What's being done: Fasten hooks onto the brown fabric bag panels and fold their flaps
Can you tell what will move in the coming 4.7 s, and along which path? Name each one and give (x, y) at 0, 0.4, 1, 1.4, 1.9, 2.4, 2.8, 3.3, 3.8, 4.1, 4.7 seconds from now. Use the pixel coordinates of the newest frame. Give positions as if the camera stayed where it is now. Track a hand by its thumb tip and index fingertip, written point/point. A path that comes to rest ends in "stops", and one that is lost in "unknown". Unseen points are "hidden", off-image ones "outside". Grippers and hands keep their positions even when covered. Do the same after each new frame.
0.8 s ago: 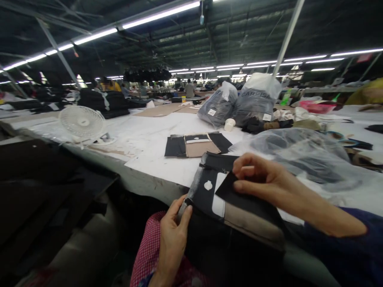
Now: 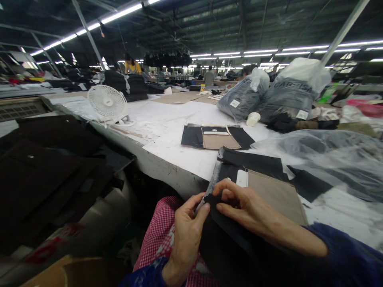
brown bag panel with black backing and tan pocket: (251, 211) (250, 211) (251, 208) (246, 211) (214, 208) (231, 212) (241, 210) (248, 234) stops
small black fabric patch: (214, 205) (211, 208) (212, 208) (205, 201) hidden hidden hidden hidden hidden hidden hidden
small black fabric patch: (310, 187) (310, 187) (310, 187) (310, 187) (310, 187) (310, 187) (314, 191) (293, 241) (238, 213) (232, 211) (229, 210)
left hand: (211, 203)/(210, 192) (194, 193)/(205, 194) (207, 197)/(205, 196) (198, 188)/(195, 194) (126, 164)/(133, 164) (216, 170)/(205, 163) (219, 174)/(206, 182) (232, 182)/(221, 195) (227, 195)/(225, 198) (222, 191)/(226, 193) (222, 188)/(228, 193)
right hand: (218, 203)/(213, 196) (217, 209)/(209, 208) (219, 207)/(209, 205) (210, 213)/(198, 199) (225, 200)/(214, 183) (304, 187)/(287, 189) (313, 195)/(313, 200) (293, 249)/(298, 242) (241, 210)/(241, 213) (246, 208)/(242, 210) (238, 205)/(233, 202)

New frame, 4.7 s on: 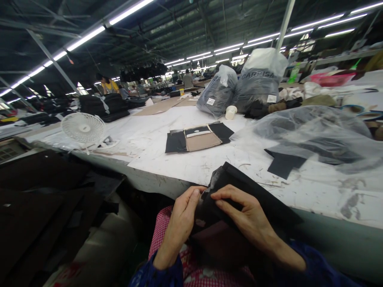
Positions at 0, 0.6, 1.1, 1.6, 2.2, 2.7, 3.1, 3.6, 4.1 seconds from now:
brown bag panel with black backing and tan pocket: (230, 227) (230, 226) (230, 225) (229, 229) (221, 215) (214, 221) (211, 228) (213, 232) (187, 136)
left hand: (200, 188)/(209, 190) (201, 188)/(207, 191) (201, 187)/(209, 193) (204, 192)/(205, 195) (178, 177)/(178, 180) (191, 184)/(195, 187) (204, 193)/(215, 195) (214, 201)/(219, 208) unknown
right hand: (217, 200)/(212, 198) (216, 202)/(208, 201) (216, 200)/(208, 199) (224, 198)/(216, 193) (237, 180)/(235, 158) (229, 180)/(222, 160) (221, 186)/(218, 191) (223, 197)/(225, 203) (242, 143)/(234, 142)

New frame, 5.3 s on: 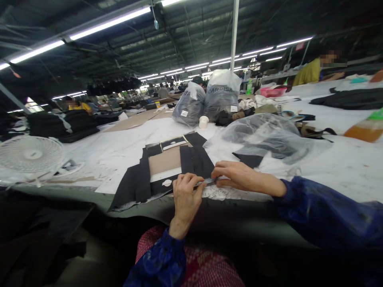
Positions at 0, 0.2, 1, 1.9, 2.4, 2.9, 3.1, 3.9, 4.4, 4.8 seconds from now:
left hand: (203, 183)/(204, 184) (203, 179)/(203, 184) (205, 175)/(201, 180) (209, 174)/(207, 179) (198, 181)/(198, 182) (196, 180)/(197, 183) (196, 180)/(198, 183) (189, 179)/(191, 176) (190, 182)/(192, 185) (180, 179)/(183, 173)
right hand: (218, 182)/(215, 180) (215, 174)/(215, 179) (214, 176)/(217, 177) (218, 169)/(218, 167) (215, 177)/(215, 175) (208, 180)/(214, 175) (204, 181)/(213, 176) (199, 185)/(202, 180) (196, 183)/(202, 179) (197, 182)/(192, 182)

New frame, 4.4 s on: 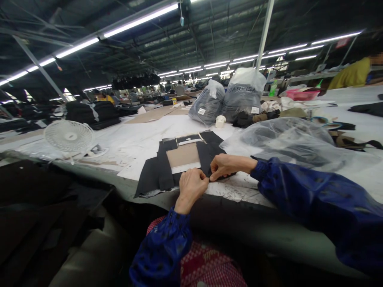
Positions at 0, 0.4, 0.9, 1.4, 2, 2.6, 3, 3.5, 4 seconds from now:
brown bag panel with black backing and tan pocket: (184, 162) (184, 162) (183, 164) (188, 160) (190, 161) (189, 160) (189, 160) (190, 160) (196, 156)
left hand: (205, 179)/(206, 182) (196, 174)/(199, 170) (195, 180)/(196, 182) (201, 177)/(205, 177) (199, 178)/(199, 183) (187, 183)/(187, 174) (186, 182)/(186, 188) (186, 183)/(186, 189) (192, 174)/(194, 175)
right hand: (211, 181)/(217, 178) (212, 180)/(207, 179) (207, 182)/(208, 179) (210, 176)/(210, 172) (210, 177)/(211, 174) (205, 179)/(201, 179) (202, 180)/(203, 179) (191, 184)/(201, 178) (203, 177)/(200, 177)

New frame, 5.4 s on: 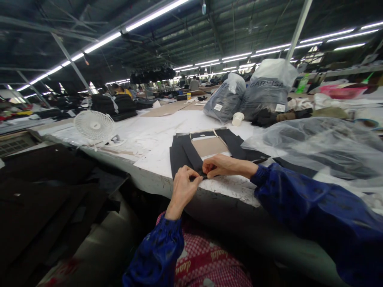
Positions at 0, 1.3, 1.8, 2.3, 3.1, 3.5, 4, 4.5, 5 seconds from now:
left hand: (199, 177)/(199, 181) (179, 171)/(181, 166) (190, 177)/(190, 181) (188, 177)/(189, 181) (170, 175)/(172, 171) (182, 176)/(182, 181) (181, 174)/(181, 178) (183, 180)/(184, 176) (176, 174)/(179, 170)
right hand: (209, 178)/(206, 175) (202, 176)/(210, 170) (203, 176)/(210, 171) (200, 177)/(209, 172) (191, 177)/(196, 175) (190, 177)/(195, 175) (182, 177)/(194, 174) (183, 153)/(192, 164) (199, 176)/(194, 164)

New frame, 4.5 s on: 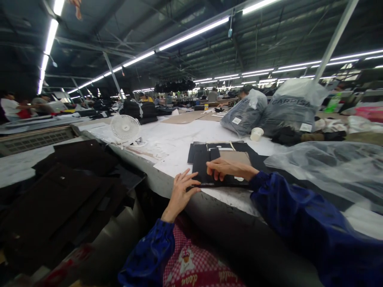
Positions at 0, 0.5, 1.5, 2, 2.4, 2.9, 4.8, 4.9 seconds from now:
brown bag panel with black backing and tan pocket: (235, 166) (235, 167) (244, 191) (251, 194) (245, 164) (165, 184) hidden hidden
left hand: (200, 188)/(202, 184) (196, 181)/(198, 178) (172, 146)/(181, 134) (168, 148)/(166, 162) (123, 181)/(101, 157) (143, 190)/(143, 176) unknown
right hand: (205, 162)/(210, 174) (218, 186)/(213, 174) (212, 154)/(209, 154) (215, 168)/(207, 143) (231, 124)/(225, 128) (196, 141)/(190, 138) (215, 159)/(216, 158) (215, 164)/(213, 163)

